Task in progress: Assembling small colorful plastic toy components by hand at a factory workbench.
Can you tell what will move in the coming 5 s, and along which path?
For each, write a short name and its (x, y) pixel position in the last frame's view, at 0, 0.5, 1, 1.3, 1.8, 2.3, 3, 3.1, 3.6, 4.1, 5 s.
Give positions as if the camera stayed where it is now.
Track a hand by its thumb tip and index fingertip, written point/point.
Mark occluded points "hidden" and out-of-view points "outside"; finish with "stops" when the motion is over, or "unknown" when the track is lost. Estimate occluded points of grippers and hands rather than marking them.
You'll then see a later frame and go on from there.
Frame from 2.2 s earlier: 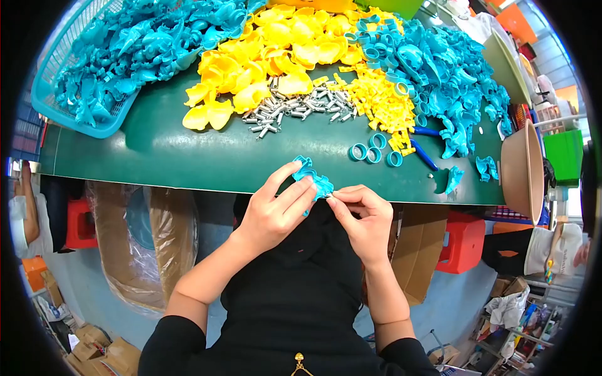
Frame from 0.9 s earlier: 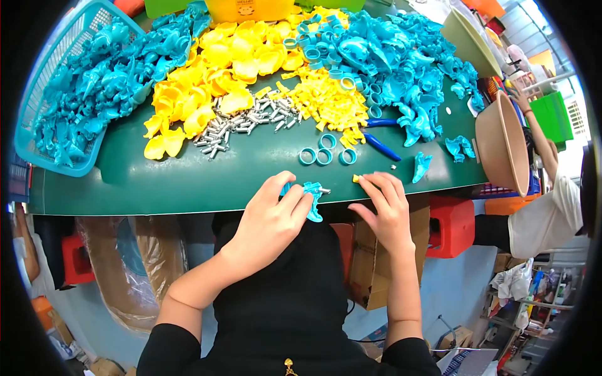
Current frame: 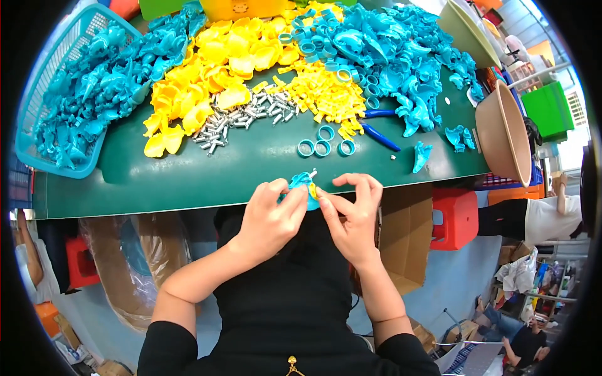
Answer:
teal toy shell half: (302, 187) (293, 188) (289, 183) (286, 183) (285, 186) (292, 185) (280, 170) (273, 172) (277, 171) (276, 170) (274, 165)
small metal pin: (313, 174) (312, 189) (310, 188) (306, 193) (306, 193) (313, 196) hidden hidden hidden hidden hidden
small yellow ridged strip: (313, 191) (299, 202) (293, 199) (289, 202) (289, 201) (295, 201) (292, 203) (283, 205) hidden hidden hidden
yellow curved belly piece: hidden hidden hidden hidden hidden (309, 60) (295, 168) (287, 173) (291, 173) (285, 176) (285, 169)
left hand: (294, 203)/(297, 194) (283, 203)/(287, 190) (277, 200)/(284, 186) (276, 204)/(283, 187) (276, 199)/(286, 189) (284, 201)/(296, 190) (279, 202)/(295, 188) (272, 205)/(286, 192) (279, 203)/(291, 193) (279, 201)/(290, 191) (271, 198)/(285, 188)
right hand: (326, 199)/(323, 187) (304, 120)/(299, 111) (302, 119)/(305, 115) (299, 100)/(298, 94) (305, 56)/(316, 50) (322, 67)/(321, 58) (306, 175)/(312, 171) (295, 179)/(303, 176) (296, 178)/(305, 175) (295, 182)/(303, 173) (291, 176)/(298, 165)

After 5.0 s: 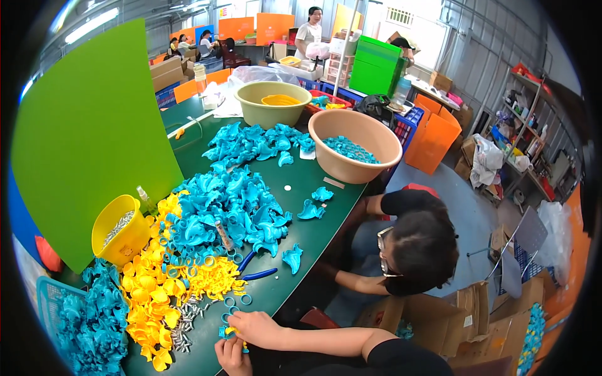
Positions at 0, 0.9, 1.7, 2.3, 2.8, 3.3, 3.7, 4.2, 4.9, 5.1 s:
teal toy shell half: (225, 333) (224, 332) (237, 325) (246, 326) (238, 324) (235, 328) (280, 356) (290, 356) (272, 354) (264, 340)
teal toy shell half: (310, 211) (310, 211) (310, 211) (310, 211) (310, 211) (310, 211) (310, 211) (308, 211) (282, 300) (280, 306)
small metal pin: hidden hidden hidden hidden hidden hidden hidden (277, 343) (250, 354) (250, 347)
small yellow ridged strip: hidden hidden (258, 335) (263, 334) (273, 341) (282, 347) (290, 352) (292, 347) (263, 348) (253, 336)
yellow curved belly piece: (231, 331) (231, 330) (246, 321) (250, 320) (245, 323) (243, 325) (268, 349) (278, 360) (267, 364) (268, 349)
left hand: (241, 349)/(241, 340) (236, 346)/(237, 338) (250, 342)/(250, 329) (258, 338)/(254, 330) (254, 338)/(253, 328) (251, 340)/(249, 331) (241, 348)/(276, 347) (266, 359)/(282, 346) (256, 365)/(263, 333) (262, 356)/(248, 323)
right hand: (238, 331)/(235, 324) (238, 333)/(231, 327) (252, 327)/(242, 317) (254, 320)/(250, 313) (255, 324)/(256, 320) (253, 332)/(247, 319) (276, 344)/(264, 337) (312, 220)/(311, 212) (279, 313)/(273, 283) (283, 317)/(272, 292)

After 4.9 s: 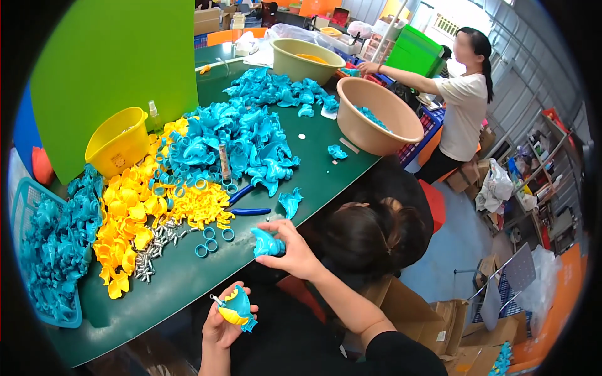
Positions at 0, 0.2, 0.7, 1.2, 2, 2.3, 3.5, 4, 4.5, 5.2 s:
teal toy shell half: (240, 305) (235, 285) (240, 277) (236, 280) (188, 274) (186, 273) (188, 271) (184, 265) (177, 271) (187, 270)
teal toy shell half: (267, 244) (264, 248) (266, 259) (250, 280) (193, 263) (190, 263) (193, 261) (191, 260) (184, 265) (192, 263)
small metal pin: (215, 299) (217, 290) (226, 283) (203, 278) (171, 270) (169, 269) (173, 267) (165, 262) (160, 268) (171, 266)
small yellow ridged strip: (231, 295) (225, 278) (232, 271) hidden hidden hidden hidden hidden hidden hidden
yellow curved belly piece: (231, 316) (237, 298) (245, 290) (223, 286) (192, 278) (190, 277) (193, 275) (183, 270) (178, 275) (189, 275)
assembled teal and yellow toy: hidden hidden (394, 50) (394, 50) (395, 85) (391, 86) (333, 111) (341, 296) (344, 289) (370, 87)
left hand: (218, 313)/(237, 279) (228, 304)/(223, 263) (240, 297)/(229, 256) (249, 300)/(228, 255) (180, 282)/(177, 244) (179, 279)/(175, 244) (182, 279)/(179, 243) (176, 275)/(173, 239) (168, 279)/(166, 246) (177, 275)/(178, 244)
right hand: (260, 259)/(262, 223) (263, 263)/(259, 232) (268, 273)/(258, 244) (249, 295)/(243, 262) (382, 81)/(389, 93) (384, 92)/(396, 117) (303, 147)/(316, 112) (331, 310)/(326, 300) (335, 297)/(338, 280) (357, 98)/(366, 78)

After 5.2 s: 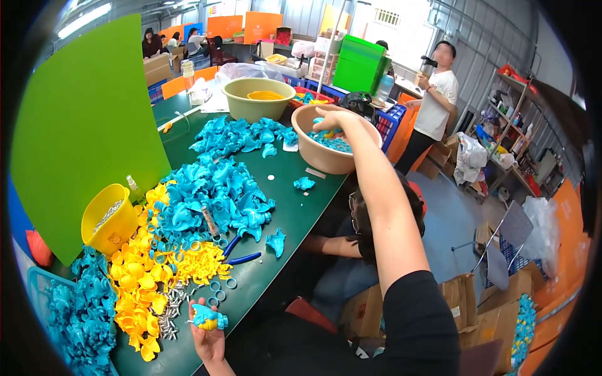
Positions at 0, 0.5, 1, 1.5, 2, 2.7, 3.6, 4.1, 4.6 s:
teal toy shell half: (205, 321) (193, 321) (187, 318) (192, 321) (201, 325) (210, 327) (220, 319) (225, 314) (239, 318)
teal toy shell half: (208, 315) (200, 316) (193, 314) (198, 317) (204, 318) (210, 321) (217, 314) (221, 303) (228, 300)
small metal pin: (190, 321) hidden hidden hidden hidden hidden (224, 321) (207, 309) (219, 315)
yellow curved belly piece: (208, 325) (193, 325) (188, 324) (195, 326) (205, 329) (215, 331) (234, 324) (227, 314) (237, 318)
assembled teal and yellow toy: (319, 121) (398, 288) (370, 328) hidden hidden hidden hidden hidden hidden
left hand: (198, 328)/(190, 301) (190, 329)/(182, 298) (186, 330)/(175, 302) (191, 329)/(180, 303) (198, 328)/(188, 298) (210, 335)/(191, 304) (235, 327)/(205, 300) (219, 316)/(214, 297) (238, 315)/(224, 297)
right hand: (310, 132)/(314, 108) (394, 301)/(399, 297) (364, 322)/(367, 321) (369, 313)/(372, 313) (382, 314)/(384, 309) (246, 305)/(248, 302) (234, 318)/(220, 303) (238, 321)/(224, 297) (247, 308)/(234, 293)

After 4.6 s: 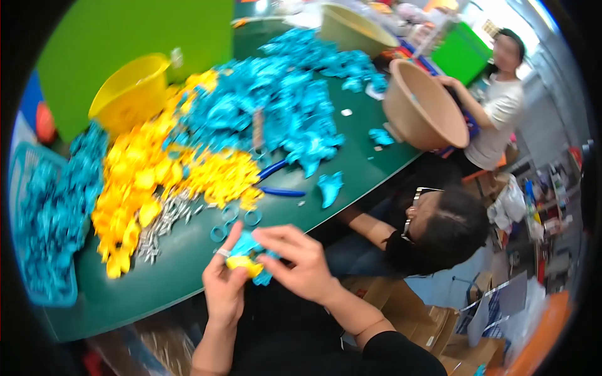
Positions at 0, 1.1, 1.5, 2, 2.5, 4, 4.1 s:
teal toy shell half: (246, 266) (200, 298) (206, 302) (197, 288) (192, 285) (227, 303) (223, 301)
teal toy shell half: (247, 244) (190, 254) stops
small metal pin: (222, 252) (208, 277) (220, 290) (204, 269) (200, 261) (212, 280) (208, 278)
small yellow ridged strip: hidden (206, 307) (201, 299) (195, 290) hidden (229, 289) (225, 287)
yellow curved belly piece: (244, 265) (190, 285) (199, 289) (186, 274) (195, 273) (211, 303) (208, 302)
left hand: (249, 265)/(238, 229) (175, 298)/(198, 273) (208, 292)/(206, 280) (184, 286)/(188, 263) (184, 290)/(188, 258) (187, 289)/(230, 278) (187, 289)/(228, 277)
right hand: (264, 257)/(257, 233) (216, 276)/(209, 272) (227, 291)/(219, 286) (208, 268)/(202, 260) (212, 283)/(205, 276) (244, 283)/(235, 274) (241, 275)/(233, 263)

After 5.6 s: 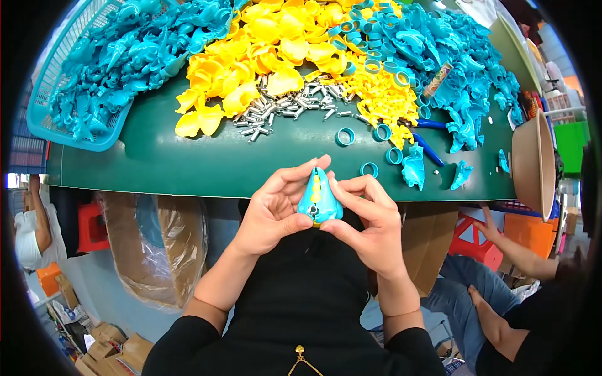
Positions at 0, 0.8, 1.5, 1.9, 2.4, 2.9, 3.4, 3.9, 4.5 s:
teal toy shell half: (309, 200) (313, 196) (323, 216) (320, 220) (315, 198) (356, 220) (373, 172) (435, 256) hidden
teal toy shell half: (326, 199) (330, 196) (332, 193) (329, 193) (318, 183) (355, 208) (378, 163) (436, 251) hidden
small metal pin: (313, 211) (308, 200) (295, 189) (292, 194) (338, 195) (387, 218) (396, 172) hidden hidden
small yellow ridged strip: (316, 189) (313, 186) hidden hidden (314, 191) (365, 215) (374, 163) hidden hidden
yellow curved belly piece: (318, 226) (327, 219) (327, 206) (328, 208) hidden hidden hidden hidden hidden
left hand: (313, 221)/(314, 157) (312, 214)/(314, 156) (308, 216)/(316, 173) (291, 215)/(310, 180) (316, 205)/(313, 177) (330, 235)/(327, 194) (321, 198)/(324, 188) (172, 84)/(170, 72) (288, 177)/(290, 175)
right hand: (320, 230)/(325, 183) (319, 225)/(332, 173) (332, 229)/(351, 202) (329, 235)/(348, 197) (324, 207)/(327, 182) (350, 227)/(373, 191) (364, 178)/(379, 152) (434, 259)/(438, 247) (383, 140)/(387, 136)

